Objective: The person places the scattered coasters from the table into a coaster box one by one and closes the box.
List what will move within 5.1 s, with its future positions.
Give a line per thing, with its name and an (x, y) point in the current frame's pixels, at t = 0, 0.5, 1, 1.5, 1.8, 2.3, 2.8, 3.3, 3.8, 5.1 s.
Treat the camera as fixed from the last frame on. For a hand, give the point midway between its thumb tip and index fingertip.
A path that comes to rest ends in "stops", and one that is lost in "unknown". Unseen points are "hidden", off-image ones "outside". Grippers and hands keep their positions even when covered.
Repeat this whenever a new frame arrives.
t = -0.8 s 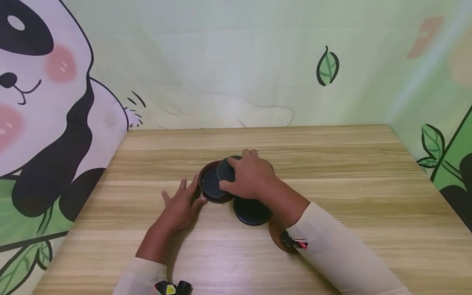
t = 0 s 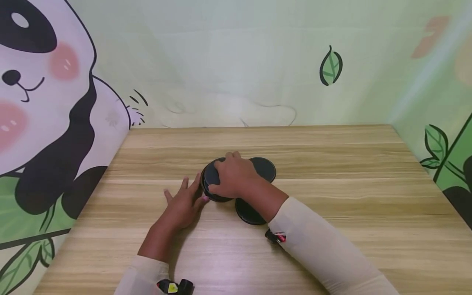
right hand: (213, 174) (211, 177) (214, 174) (221, 166) (229, 159) (239, 153) (246, 157) (247, 166) stops

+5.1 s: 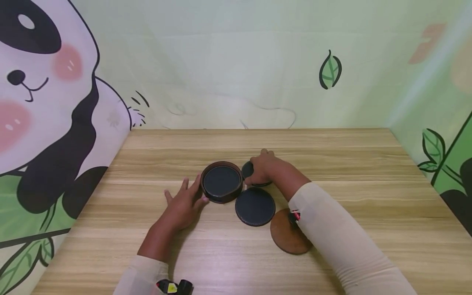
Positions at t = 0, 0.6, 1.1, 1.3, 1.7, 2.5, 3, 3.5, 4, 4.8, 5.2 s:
black round coaster: (258, 173) (259, 170) (260, 162) (259, 157) (251, 157) (232, 167) (222, 176) stops
right hand: (245, 169) (246, 166) (246, 159) (246, 154) (238, 155) (220, 165) (212, 174) (211, 176) (210, 176) (217, 169) (219, 173)

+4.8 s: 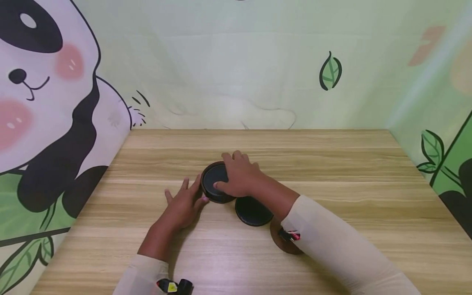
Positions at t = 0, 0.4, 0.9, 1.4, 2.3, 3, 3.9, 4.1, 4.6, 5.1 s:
black round coaster: (254, 207) (254, 207) (254, 207) (254, 207) (255, 207) (255, 207) (254, 207) (254, 207) (258, 205) (260, 197)
right hand: (217, 169) (220, 173) (228, 178) (237, 191) (243, 203) (244, 206) (242, 204) (242, 202) (245, 200) (246, 193)

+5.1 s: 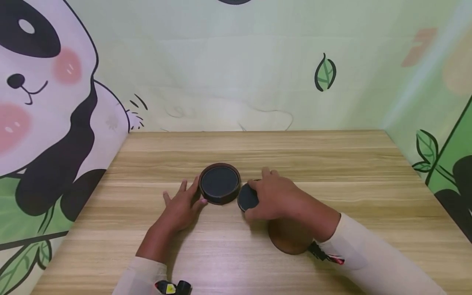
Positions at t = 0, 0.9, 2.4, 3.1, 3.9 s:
black round coaster: (257, 197) (244, 174) (219, 179) stops
right hand: (244, 193) (232, 170) (210, 176) (209, 176) (222, 163)

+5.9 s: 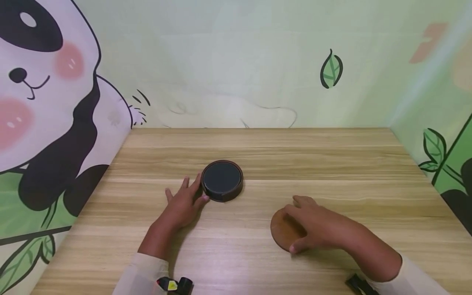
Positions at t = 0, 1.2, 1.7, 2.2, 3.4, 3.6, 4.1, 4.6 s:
brown round lid: (293, 229) (293, 230) (292, 230) (289, 228) (266, 200) (259, 191) (238, 180) (227, 175)
right hand: (278, 226) (280, 231) (280, 232) (279, 227) (257, 199) (249, 190) (230, 180) (219, 176)

